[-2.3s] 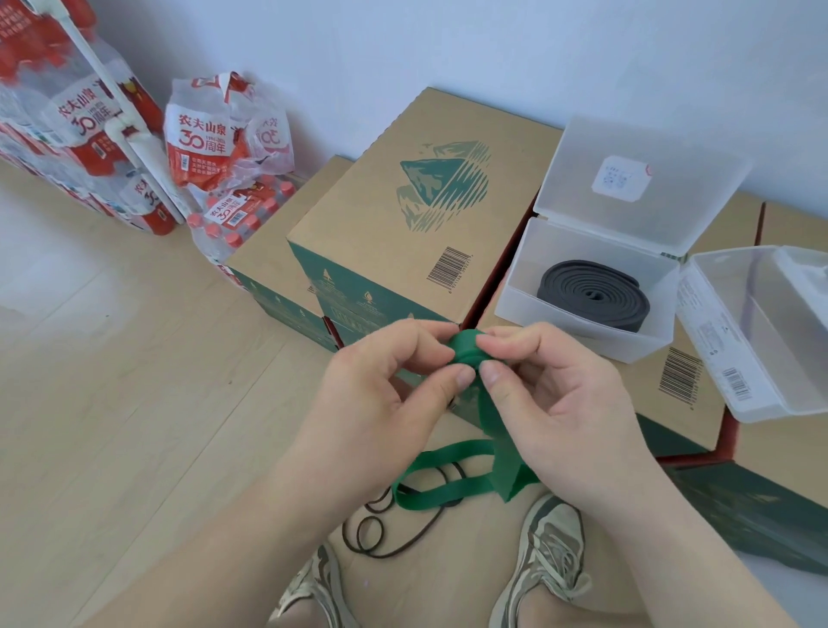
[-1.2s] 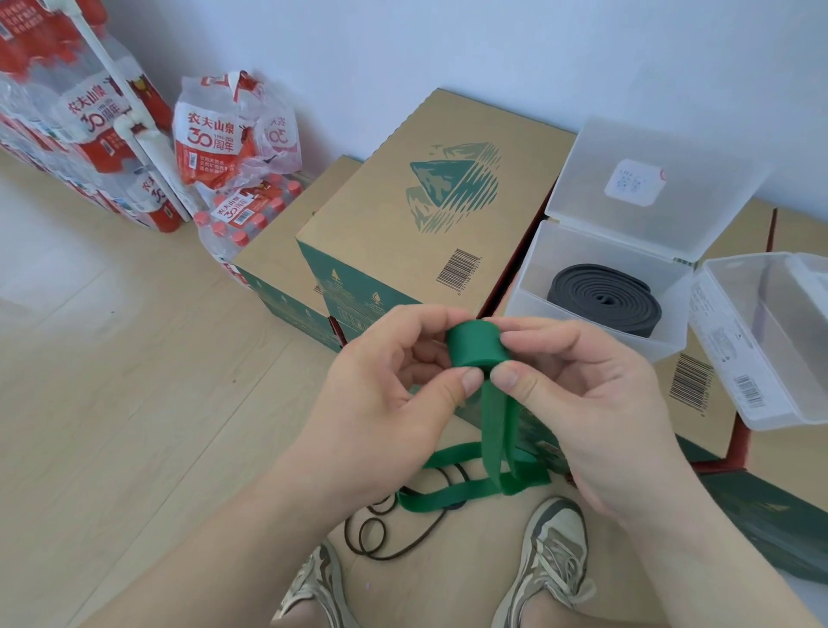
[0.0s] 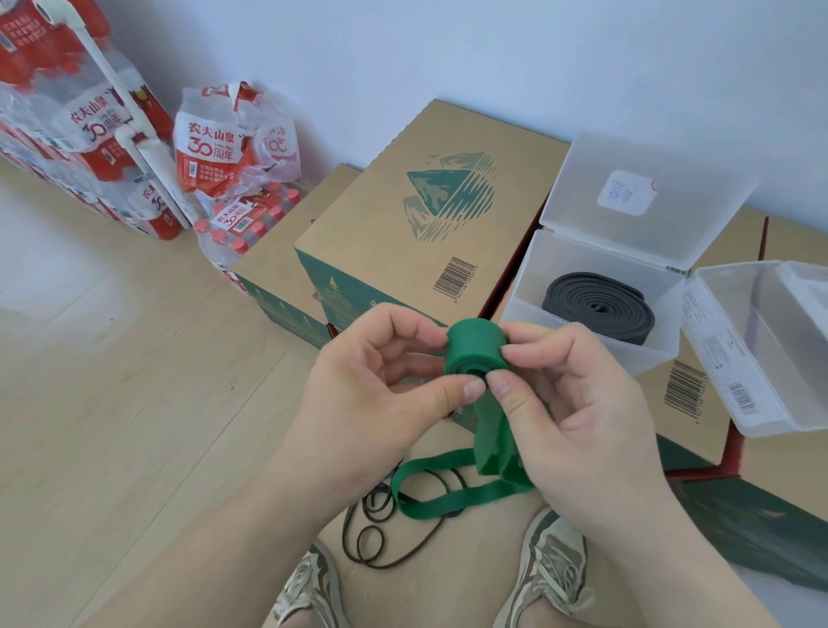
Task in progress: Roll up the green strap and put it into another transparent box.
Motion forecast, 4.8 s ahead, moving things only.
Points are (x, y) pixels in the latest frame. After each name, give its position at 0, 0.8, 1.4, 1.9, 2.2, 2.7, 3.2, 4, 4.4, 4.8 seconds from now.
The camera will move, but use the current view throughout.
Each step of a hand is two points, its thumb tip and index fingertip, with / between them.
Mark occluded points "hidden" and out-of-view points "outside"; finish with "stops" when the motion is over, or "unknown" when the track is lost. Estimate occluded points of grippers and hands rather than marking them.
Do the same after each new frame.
green strap: (475, 355) (474, 352) (470, 366) (473, 361) (474, 366) (469, 365) (465, 352) (468, 370) stops
left hand: (479, 388)/(443, 348) (476, 393)/(440, 339) (455, 390)/(468, 339) (461, 383)/(458, 336) (466, 390)/(465, 352) (462, 392)/(456, 339) (444, 361)/(429, 329) (455, 391)/(457, 357) (455, 379)/(459, 338) (451, 384)/(468, 340)
right hand: (495, 381)/(512, 368) (496, 374)/(509, 347) (481, 386)/(488, 353) (489, 383)/(487, 345) (486, 391)/(506, 362) (494, 378)/(494, 363) (500, 379)/(511, 344) (483, 395)/(489, 373) (506, 364)/(493, 340) (487, 386)/(498, 358)

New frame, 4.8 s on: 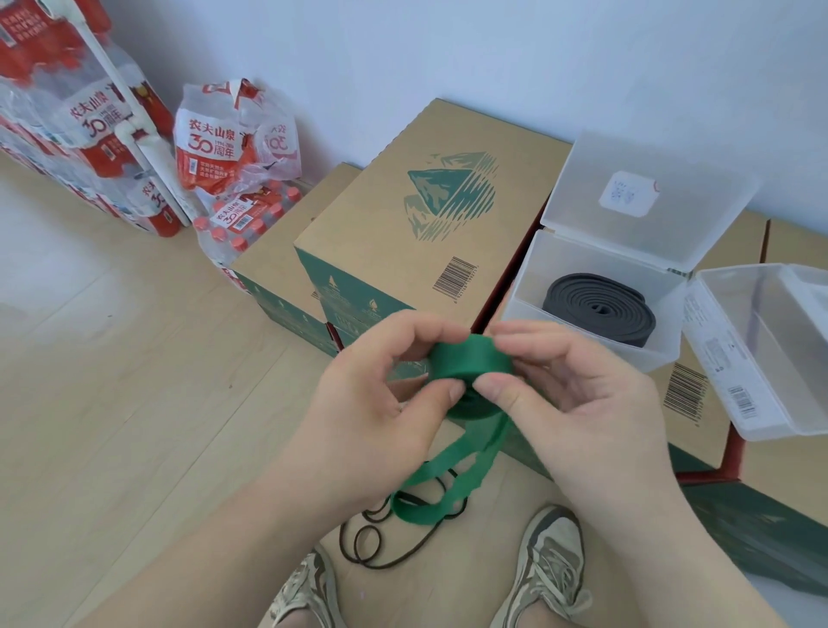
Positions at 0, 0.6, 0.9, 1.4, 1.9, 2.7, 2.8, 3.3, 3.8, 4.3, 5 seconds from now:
green strap: (468, 369) (451, 381) (465, 367) (457, 389) (474, 351) (471, 353) (475, 361) (470, 371) (490, 393) (478, 387) (463, 390)
left hand: (450, 384)/(467, 341) (464, 398)/(470, 352) (450, 374)/(438, 334) (466, 393)/(468, 353) (446, 358)/(441, 316) (445, 372)/(447, 320) (457, 374)/(453, 332) (442, 374)/(453, 334) (469, 400)/(456, 376) (459, 397)/(465, 345) (449, 394)/(469, 352)
right hand: (486, 387)/(498, 359) (497, 387)/(465, 374) (493, 379)/(506, 350) (497, 386)/(464, 373) (505, 367)/(499, 313) (496, 380)/(513, 330) (499, 374)/(505, 338) (488, 383)/(502, 349) (515, 368)/(499, 351) (496, 390)/(505, 349) (484, 390)/(472, 363)

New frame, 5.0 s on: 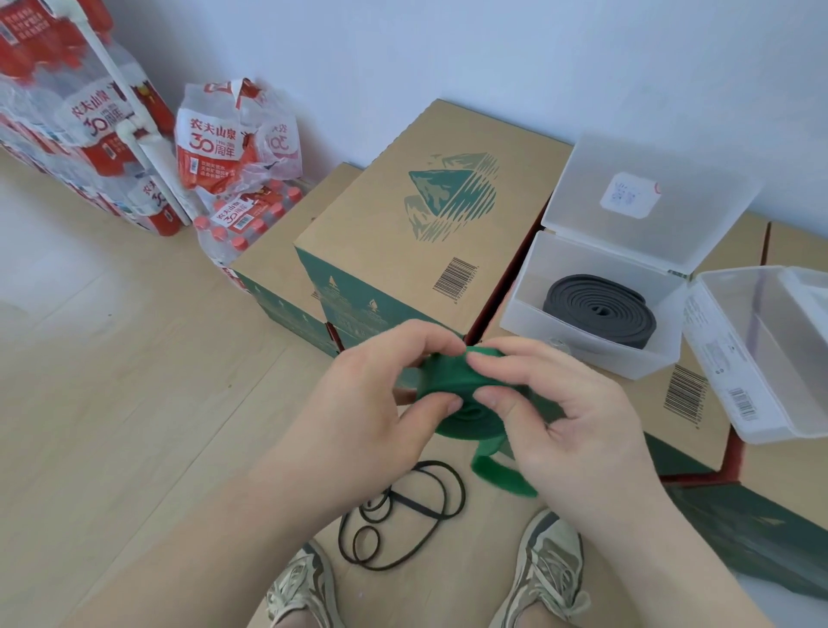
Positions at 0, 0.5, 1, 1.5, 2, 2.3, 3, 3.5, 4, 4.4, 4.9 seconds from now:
green strap: (463, 391) (471, 345) (470, 389) (479, 364) (477, 378) (481, 374) (486, 424) (475, 364) (492, 443) (475, 373) (494, 351)
left hand: (449, 395)/(469, 353) (432, 353)/(438, 314) (450, 407)/(462, 363) (451, 368)/(438, 344) (437, 366)/(456, 325) (447, 364)/(448, 339) (466, 413)/(475, 352) (442, 364)/(443, 323) (474, 435)/(483, 368) (426, 352)/(440, 305) (439, 340)/(445, 304)
right hand: (484, 391)/(472, 364) (516, 359)/(530, 318) (485, 405)/(496, 388) (511, 366)/(514, 327) (505, 373)/(519, 336) (528, 349)/(521, 319) (499, 385)/(510, 351) (516, 354)/(522, 324) (500, 408)/(490, 377) (529, 350)/(535, 328) (544, 339)/(566, 316)

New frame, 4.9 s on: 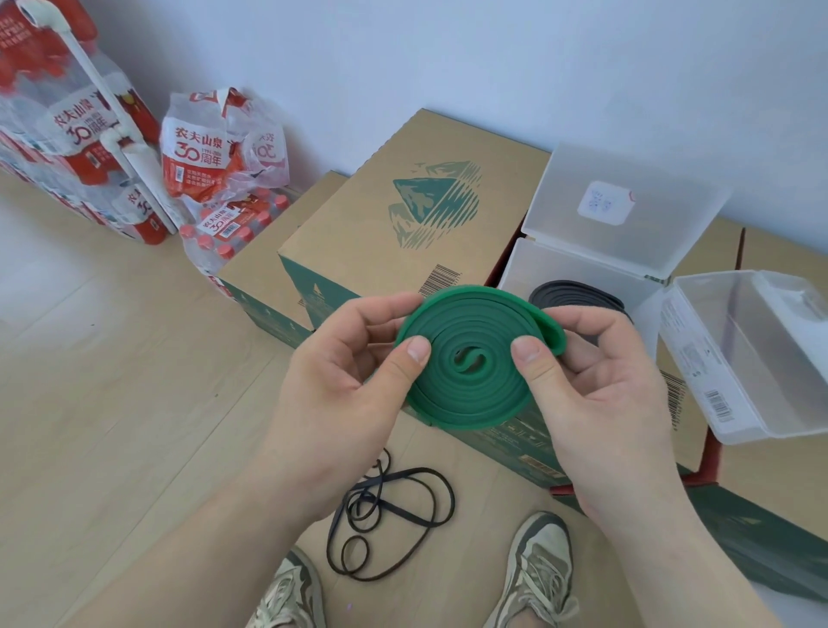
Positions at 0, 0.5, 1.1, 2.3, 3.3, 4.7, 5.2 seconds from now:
green strap: (472, 357) (536, 430) outside outside (806, 460) (792, 452) (802, 461)
transparent box with barcode label: (747, 355) (747, 355) (747, 355) (736, 425) (722, 396) stops
left hand: (417, 347)/(423, 311) (512, 382)/(528, 356) (794, 471)/outside outside (794, 442)/(771, 398) (797, 462)/(789, 408) (788, 446)/(789, 410)
right hand: (520, 345)/(541, 322) (547, 397)/(564, 370) outside outside outside/(823, 410) outside/(826, 430) outside

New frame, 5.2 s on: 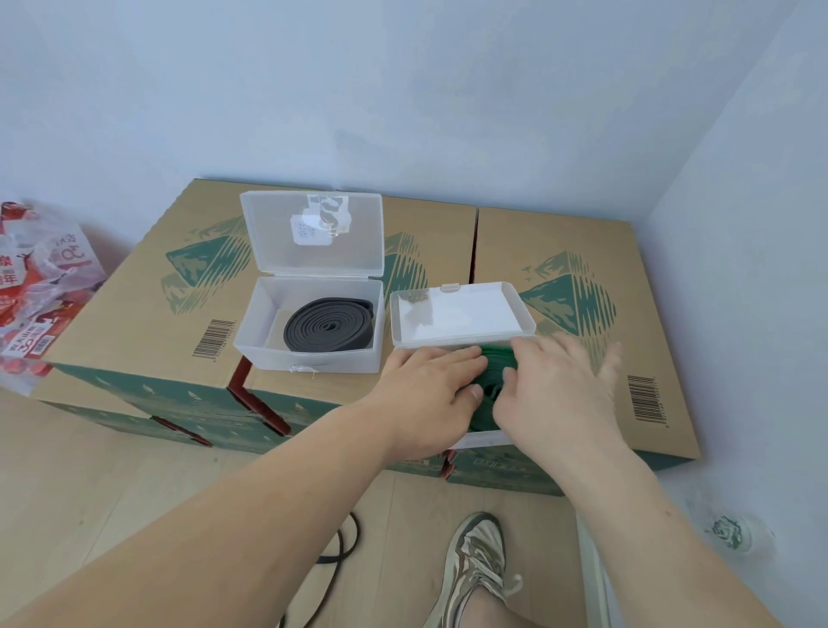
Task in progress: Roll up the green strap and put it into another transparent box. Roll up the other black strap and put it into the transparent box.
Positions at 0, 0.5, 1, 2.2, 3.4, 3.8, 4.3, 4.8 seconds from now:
green strap: (489, 386) (492, 387) (487, 388) (502, 367) stops
thin black strap: (331, 561) (331, 561) (331, 561) outside (202, 558) (118, 578) (130, 611) (212, 543)
left hand: (477, 378)/(488, 348) (480, 393)/(490, 350) (463, 394)/(482, 353) outside/(182, 593) (197, 583)/(215, 548) (158, 556)/(169, 534) (149, 627)/(168, 590) (189, 600)/(205, 573)
right hand: (511, 374)/(512, 359) (491, 398)/(510, 367) (508, 381)/(514, 368) (202, 576)/(239, 551) (262, 528)/(252, 543) (213, 512)/(196, 506) (228, 571)/(223, 571) (231, 586)/(214, 582)

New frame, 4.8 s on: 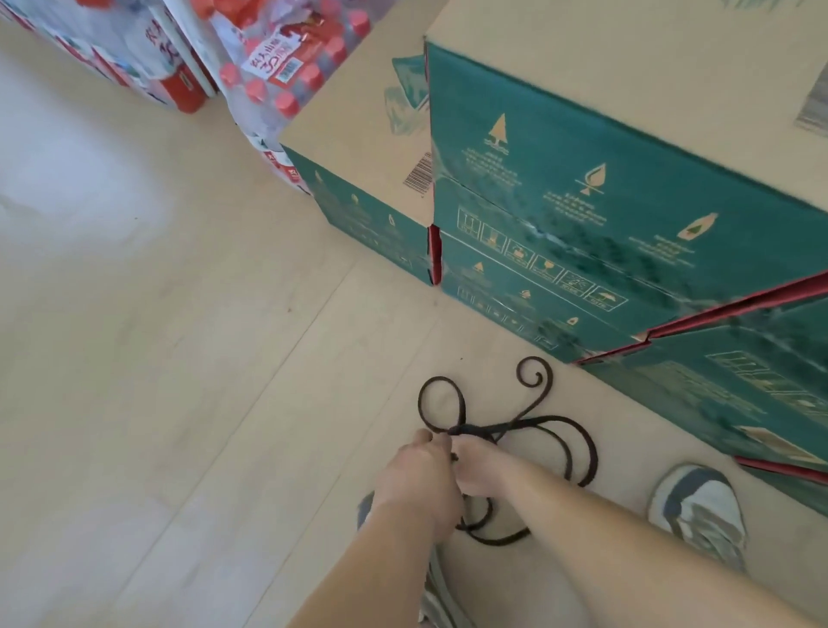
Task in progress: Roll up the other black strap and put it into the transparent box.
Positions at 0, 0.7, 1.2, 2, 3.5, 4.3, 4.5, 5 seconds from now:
thin black strap: (498, 438) (586, 553) hidden outside outside outside outside outside
left hand: (441, 478)/(449, 449) (580, 498)/(592, 436) unknown
right hand: (455, 464)/(450, 458) (559, 477)/(577, 469) unknown

